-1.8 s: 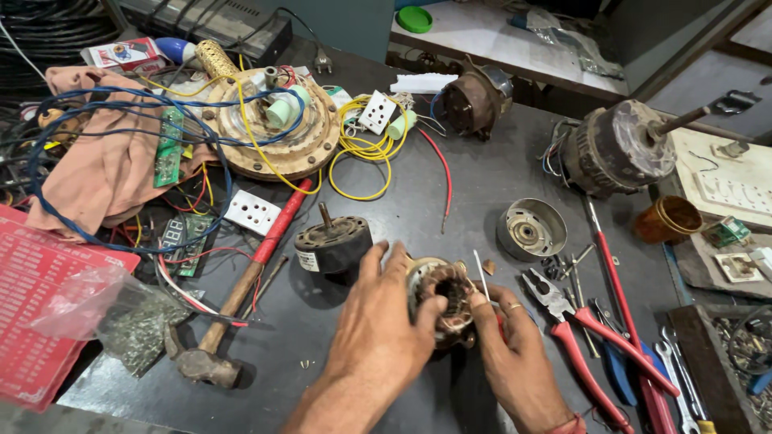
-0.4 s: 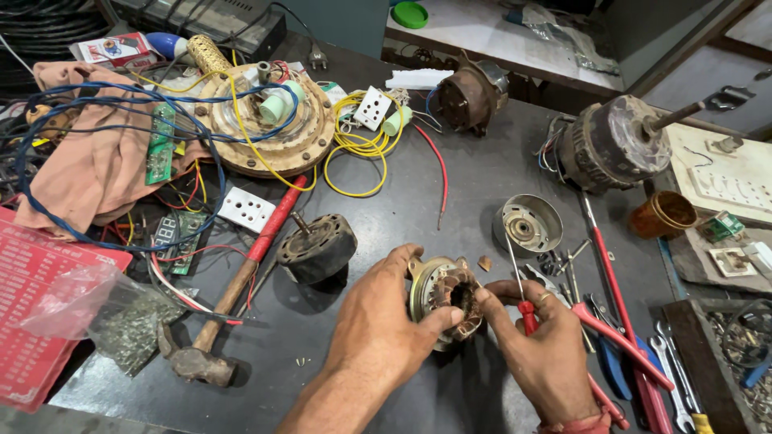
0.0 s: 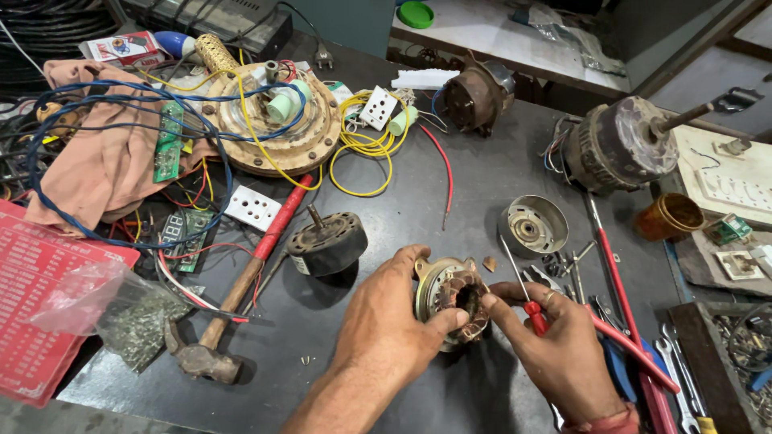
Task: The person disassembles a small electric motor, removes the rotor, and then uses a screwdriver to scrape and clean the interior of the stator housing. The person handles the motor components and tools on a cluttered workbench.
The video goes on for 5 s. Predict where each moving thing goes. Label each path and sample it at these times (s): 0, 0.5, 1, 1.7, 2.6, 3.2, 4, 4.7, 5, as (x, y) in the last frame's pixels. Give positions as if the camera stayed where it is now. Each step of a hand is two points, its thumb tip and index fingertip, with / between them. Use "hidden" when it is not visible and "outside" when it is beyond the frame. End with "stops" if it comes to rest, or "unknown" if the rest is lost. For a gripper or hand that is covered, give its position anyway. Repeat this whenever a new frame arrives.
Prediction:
stator housing with copper windings: (449, 301) (449, 304) (450, 304) (452, 305) (454, 305) (450, 301) (458, 287) (464, 295) (467, 303)
small red-handled screwdriver: (531, 306) (542, 312) (540, 317) (532, 318) (536, 319) (523, 324) (509, 335) (512, 355) (515, 361)
left hand: (461, 319)/(420, 249) (462, 317)/(416, 246) (462, 318)/(415, 246) (461, 320)/(415, 251) (451, 318)/(404, 248) (440, 299)/(427, 264) (466, 307)/(458, 295) (466, 305)/(456, 291) (464, 306)/(460, 286)
right hand: (491, 304)/(487, 300) (497, 315)/(497, 312) (501, 315)/(508, 321) (500, 312)/(506, 314) (510, 316)/(498, 316) (490, 318)/(479, 313) (474, 329)/(467, 320) (502, 367)/(496, 342) (500, 365)/(493, 328)

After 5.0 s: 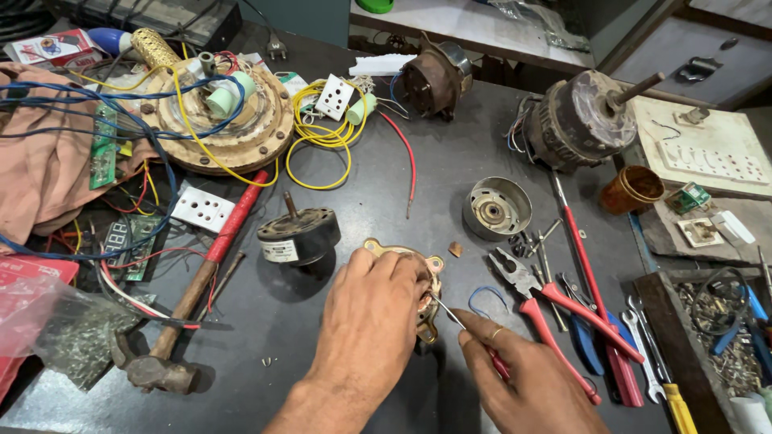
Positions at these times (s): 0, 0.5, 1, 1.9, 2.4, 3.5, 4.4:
stator housing with copper windings: (425, 287) (417, 290) (417, 290) (405, 283) (405, 283) (405, 283) (411, 279)
small black motor with white label: (299, 236) (299, 236) (299, 236) (299, 236) (304, 182) (336, 213) (336, 213)
small red-handled screwdriver: (480, 341) (480, 340) (469, 328) (498, 313) (491, 317) (489, 331) (458, 310)
left hand: (422, 291)/(418, 271) (420, 320)/(410, 251) (425, 319)/(415, 248) (423, 255)/(388, 217) (321, 210)/(303, 160) (394, 236)/(367, 180) (427, 299)/(417, 247)
right hand: (465, 346)/(459, 310) (469, 351)/(460, 305) (469, 350)/(458, 299) (481, 313)/(483, 278) (471, 312)/(476, 278) (471, 335)/(469, 296) (457, 333)/(453, 287)

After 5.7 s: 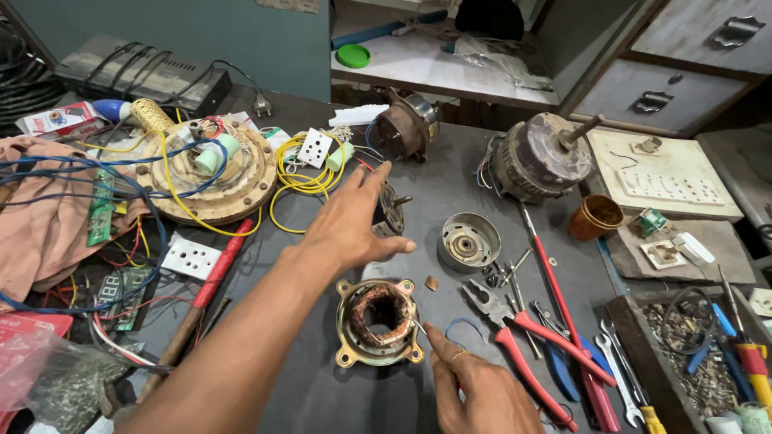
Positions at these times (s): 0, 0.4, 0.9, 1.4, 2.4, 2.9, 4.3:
stator housing with copper windings: (379, 321) (385, 316) (387, 317) (388, 319) (386, 320) (387, 320) (395, 322)
small red-handled screwdriver: (429, 340) (430, 342) (433, 371) (429, 339) (448, 348) (440, 344) (443, 340)
left hand: (411, 248)/(386, 156) (399, 348)/(373, 269) (396, 354)/(391, 285) (397, 357)/(392, 288) (398, 358)/(392, 292) (394, 359)/(389, 295) (395, 353)/(389, 292)
right hand: (435, 364)/(431, 322) (433, 362)/(428, 317) (427, 362)/(419, 334) (437, 367)/(429, 314) (421, 336)/(424, 320) (417, 334)/(425, 330) (410, 329)/(412, 335)

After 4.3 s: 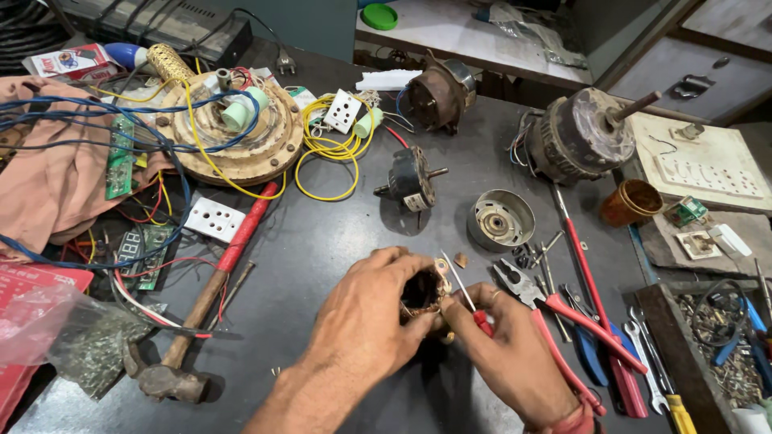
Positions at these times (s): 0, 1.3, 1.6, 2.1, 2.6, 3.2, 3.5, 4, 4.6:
small red-handled screwdriver: (476, 313) (471, 311) (488, 261) (493, 312) (495, 335) (452, 373) stops
left hand: (430, 322)/(426, 261) (442, 318)/(444, 292) (437, 303)/(437, 289) (422, 288)/(420, 273) (418, 298)/(422, 277) (423, 301)/(421, 283) (422, 301)/(421, 285) (422, 301)/(424, 279) (443, 318)/(439, 292)
right hand: (443, 301)/(442, 307) (449, 308)/(447, 314) (487, 279)/(479, 296) (477, 314)/(480, 310) (473, 334)/(488, 310) (447, 330)/(456, 317) (444, 328)/(452, 321) (446, 330)/(452, 314) (457, 312)/(453, 301)

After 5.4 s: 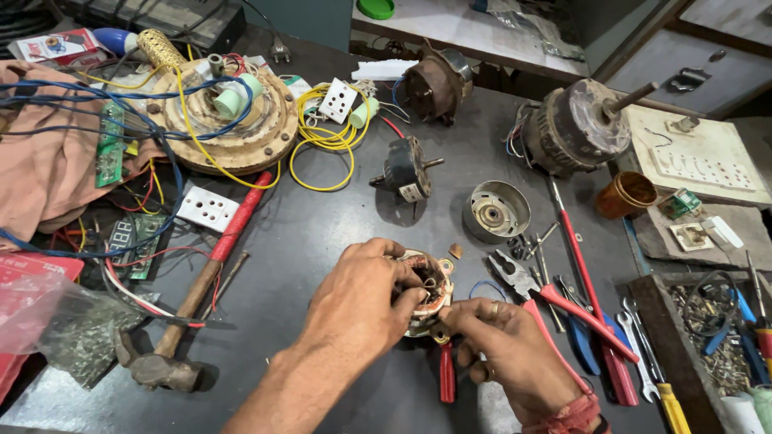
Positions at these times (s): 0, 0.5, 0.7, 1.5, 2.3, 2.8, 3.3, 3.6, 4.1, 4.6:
left hand: (417, 299)/(417, 283) (415, 300)/(417, 281) (413, 302)/(417, 281) (413, 303)/(416, 285) (421, 331)/(436, 301) (423, 327)/(432, 305) (421, 287)/(416, 277) (426, 324)/(433, 296) (416, 329)/(430, 300) (409, 327)/(430, 301)
right hand: (446, 312)/(443, 326) (442, 319)/(441, 333) (444, 318)/(441, 330) (454, 311)/(444, 324) (451, 312)/(444, 329) (460, 298)/(447, 325) (458, 302)/(451, 325) (460, 307)/(456, 323) (449, 311)/(466, 316) (461, 315)/(467, 321)

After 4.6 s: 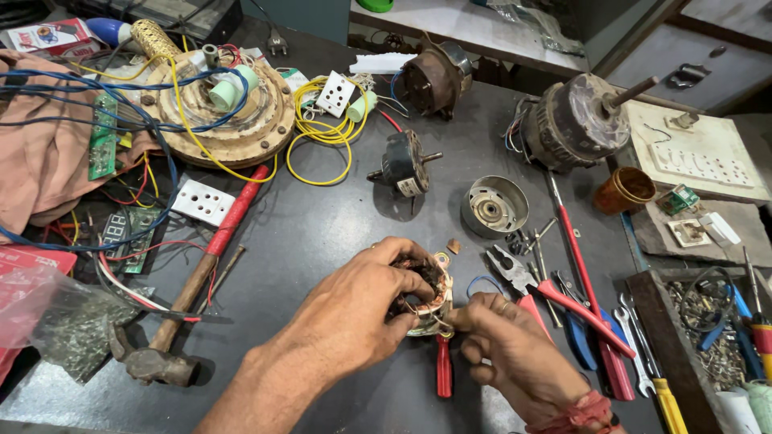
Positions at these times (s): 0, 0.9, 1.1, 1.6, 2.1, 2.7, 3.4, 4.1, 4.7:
left hand: (408, 322)/(429, 296) (413, 323)/(435, 296) (413, 324)/(431, 294) (414, 322)/(433, 283) (417, 331)/(428, 294) (441, 341)/(429, 287) (409, 340)/(413, 324) (410, 366)/(410, 346) (362, 324)/(348, 310)
right hand: (461, 310)/(466, 315) (483, 295)/(478, 290) (479, 308)/(480, 288) (438, 351)/(437, 321) (452, 319)/(449, 306) (450, 306)/(444, 299) (451, 302)/(447, 296) (445, 299)/(440, 292) (463, 314)/(460, 306)

